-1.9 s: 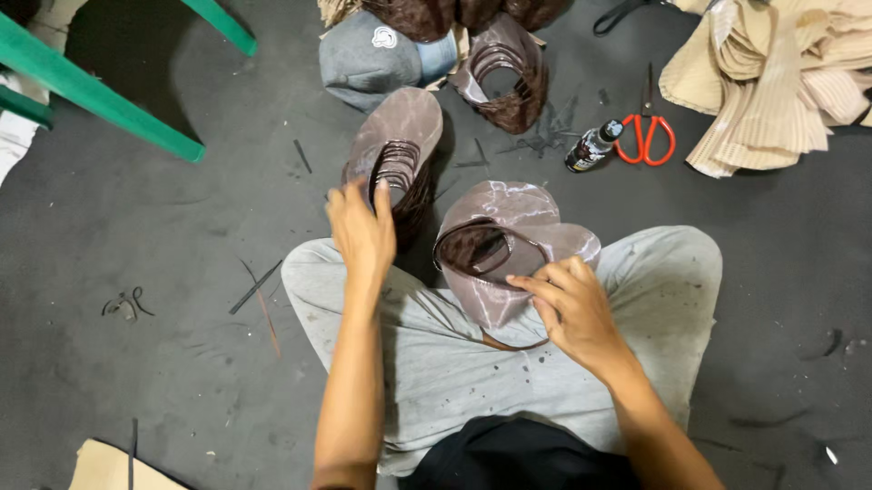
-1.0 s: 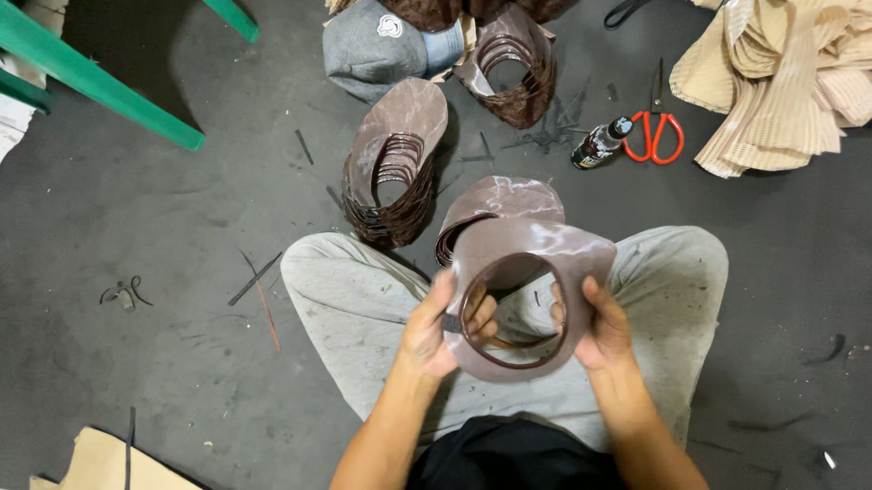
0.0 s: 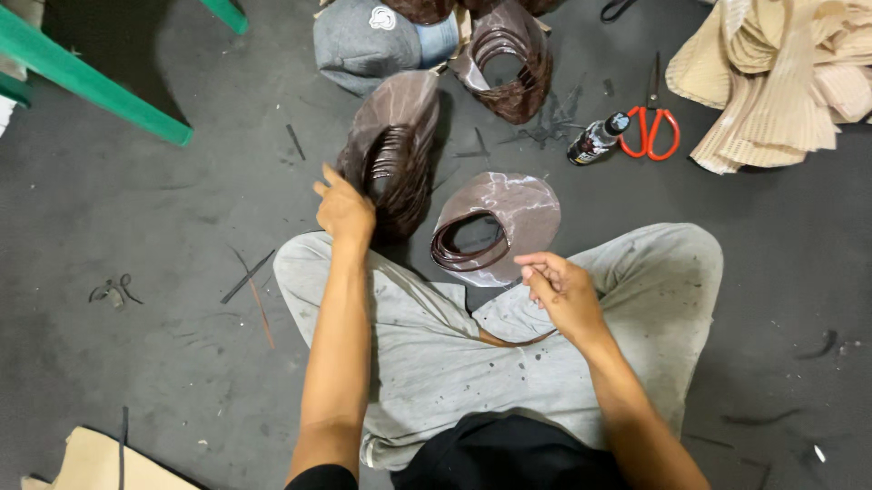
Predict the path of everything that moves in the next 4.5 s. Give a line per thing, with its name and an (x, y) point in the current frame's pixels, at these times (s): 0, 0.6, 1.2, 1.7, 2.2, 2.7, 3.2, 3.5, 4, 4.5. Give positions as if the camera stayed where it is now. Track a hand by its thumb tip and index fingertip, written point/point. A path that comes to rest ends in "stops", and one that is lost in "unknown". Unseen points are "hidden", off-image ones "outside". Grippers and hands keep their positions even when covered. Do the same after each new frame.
brown shoe upper with grey lining: (388, 136) (398, 121) (398, 121) (398, 121) (398, 121) (398, 121) hidden hidden hidden hidden
brown shoe upper with grey lining: (499, 226) (493, 218) (484, 206) (517, 225) (549, 240) (552, 199) (385, 104) (421, 93) stops
brown shoe upper with grey lining: hidden hidden hidden hidden hidden (511, 252) (511, 252) (511, 252) (550, 218) (625, 235)
left hand: (362, 200)/(319, 164) (426, 233)/(427, 228) (416, 241)/(421, 238) (440, 273)/(483, 242) (461, 266)/(456, 242) (399, 213)/(409, 196) (358, 186)/(319, 158) (454, 228)/(427, 202) (475, 239)/(456, 213) (408, 225)/(441, 213)
right hand: (527, 273)/(518, 262) (499, 264)/(500, 243) (545, 251)/(543, 233) (556, 258)/(563, 227) (635, 232)/(628, 219) (664, 230)/(640, 207) (576, 252)/(563, 241) (556, 243)/(550, 231) (541, 252)/(558, 226) (554, 247)/(548, 225)

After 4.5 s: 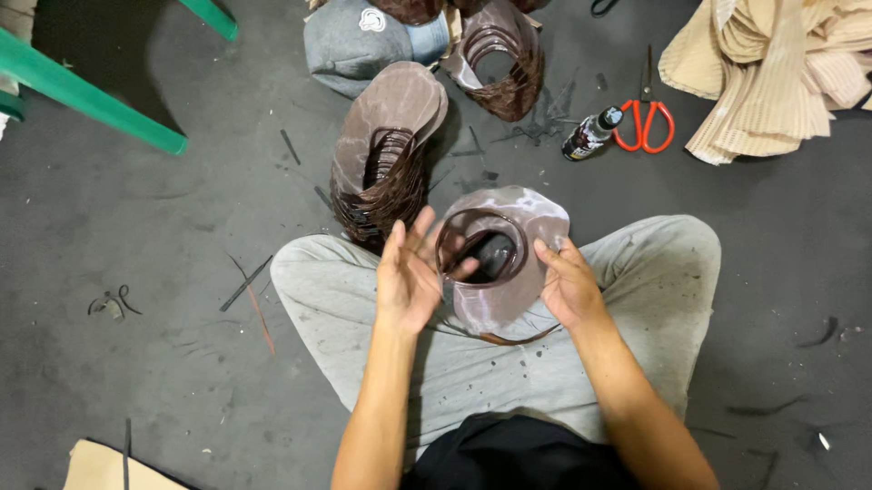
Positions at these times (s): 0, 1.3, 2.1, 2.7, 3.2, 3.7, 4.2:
brown shoe upper with grey lining: (504, 259) (496, 287) (524, 264) (372, 132) (397, 134) (401, 137) (393, 133)
left hand: (401, 230)/(432, 218) (449, 316)/(451, 280) (419, 230)/(416, 209) (354, 187)/(336, 167) (405, 179)/(400, 168) (419, 181)/(401, 185) (437, 237)/(434, 218)
right hand: (541, 244)/(535, 223) (544, 262)/(550, 238) (604, 237)/(614, 239) (552, 246)/(545, 238) (548, 248)/(544, 239) (547, 249)/(542, 240) (548, 244)/(546, 232)

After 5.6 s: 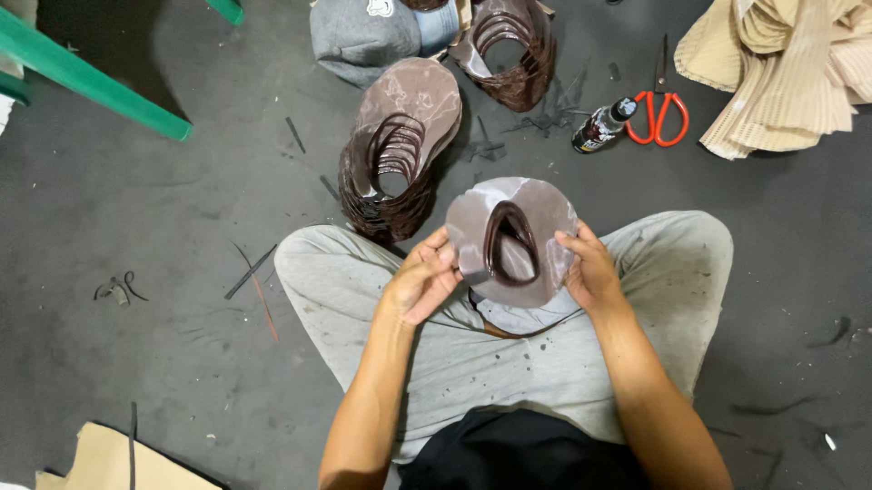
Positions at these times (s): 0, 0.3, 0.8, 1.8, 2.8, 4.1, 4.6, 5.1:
brown shoe upper with grey lining: (512, 241) (512, 234) (494, 221) (427, 132) (424, 140) hidden hidden hidden
brown shoe upper with grey lining: hidden hidden (503, 266) (496, 281) (519, 258) (430, 129) (386, 120) (343, 118)
left hand: (455, 257)/(470, 228) (479, 286)/(483, 220) (403, 224)/(399, 209) (393, 195)/(366, 166) (435, 248)/(453, 233) (393, 184)/(339, 146) (385, 193)/(340, 179) (375, 169)/(343, 150)
right hand: (563, 237)/(559, 214) (551, 230)/(549, 213) (568, 259)/(578, 233) (540, 279)/(531, 264) (587, 275)/(603, 224) (544, 260)/(540, 247) (533, 263)/(528, 253) (534, 267)/(528, 260)

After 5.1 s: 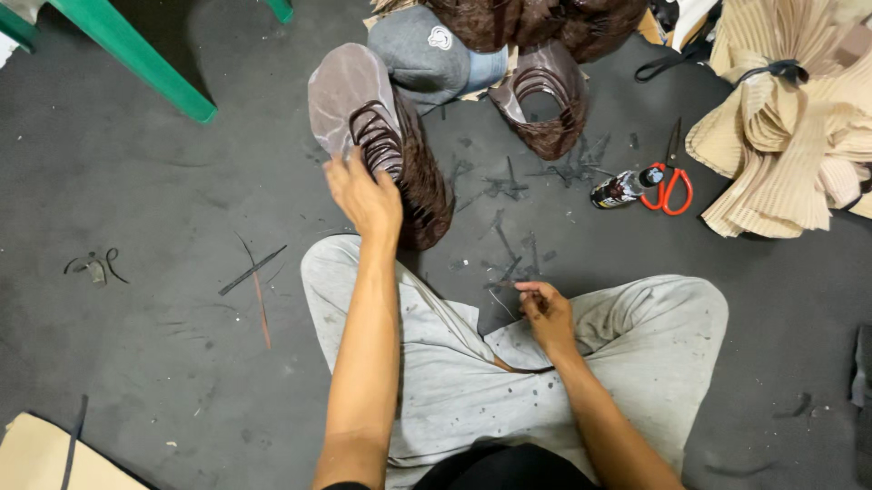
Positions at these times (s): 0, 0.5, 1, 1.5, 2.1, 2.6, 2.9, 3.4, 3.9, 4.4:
brown shoe upper with grey lining: (357, 112) (375, 132) (386, 136) (386, 136) (387, 149) (365, 143) stops
bundle of brown shoe uppers: (542, 99) (542, 99) (549, 139) (617, 22) outside outside outside (463, 2) (543, 186) (571, 242)
left hand: (381, 170)/(351, 144) (443, 206)/(425, 191) (420, 172)/(414, 164) (316, 182)/(298, 171) (328, 177)/(312, 164) (361, 158)/(364, 146) (381, 155)/(387, 146) (406, 143)/(408, 127) (526, 267)/(513, 226) (518, 302)/(516, 271)
right hand: (524, 294)/(519, 286) (529, 241)/(529, 225) (541, 183)/(545, 171) (592, 42)/(610, 18) (400, 217)/(405, 211) (462, 160)/(461, 121) (455, 61)/outside (467, 119)/(490, 96) (557, 284)/(553, 236) (607, 283)/(576, 266)

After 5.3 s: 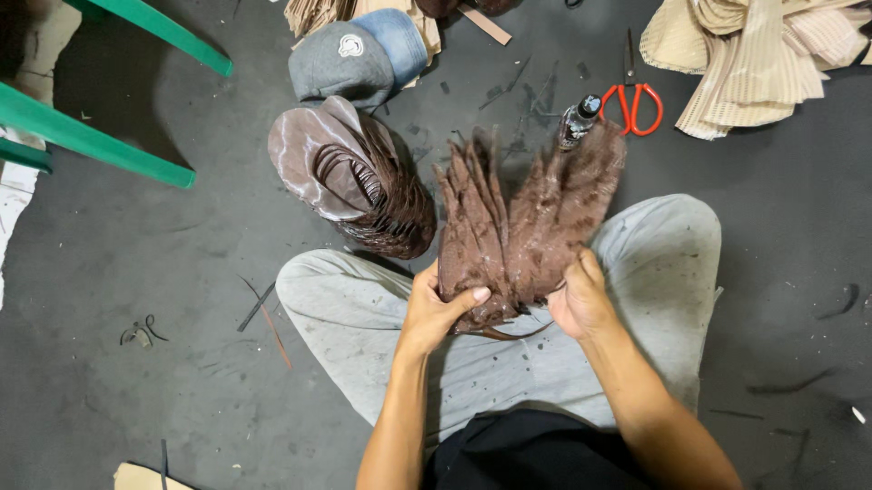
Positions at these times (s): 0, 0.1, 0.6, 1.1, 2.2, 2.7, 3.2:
bundle of brown shoe uppers: (525, 229) (530, 232) (513, 229) (507, 228) (518, 194) (526, 220) (530, 223)
left hand: (488, 293)/(480, 256) (494, 301)/(484, 252) (505, 292)/(496, 260) (495, 285)/(483, 252) (434, 256)/(474, 256) (480, 284)/(484, 266) (472, 282)/(481, 258)
right hand: (557, 248)/(543, 230) (556, 251)/(547, 229) (549, 246)/(531, 228) (598, 225)/(534, 201) (477, 311)/(484, 271) (574, 248)/(565, 234) (537, 268)/(544, 237)

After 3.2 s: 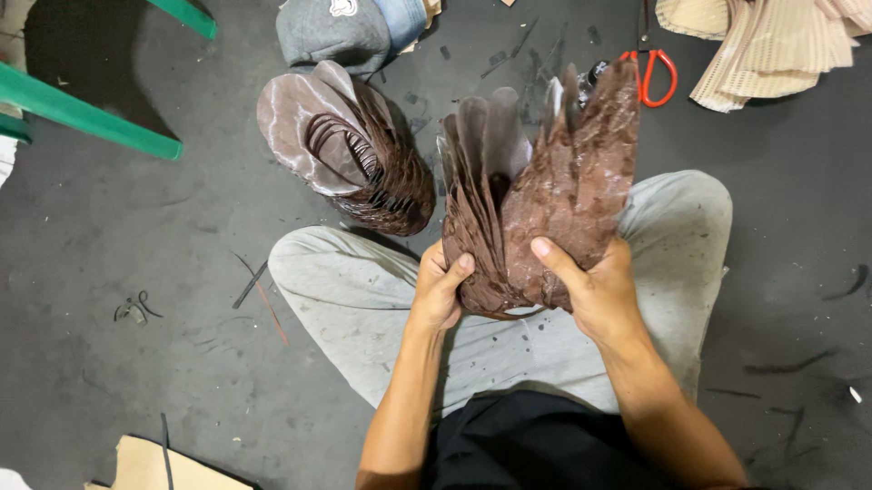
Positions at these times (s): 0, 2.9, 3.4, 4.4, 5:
bundle of dark brown patterned shoe uppers: hidden outside outside (507, 176) (522, 200)
left hand: (472, 260)/(481, 235) (486, 183)/(491, 176) (416, 143)/(412, 124) (503, 267)/(489, 235) (479, 263)/(474, 234)
right hand: (540, 245)/(548, 213) outside (475, 50)/(477, 5) (576, 224)/(548, 210) (563, 229)/(554, 205)

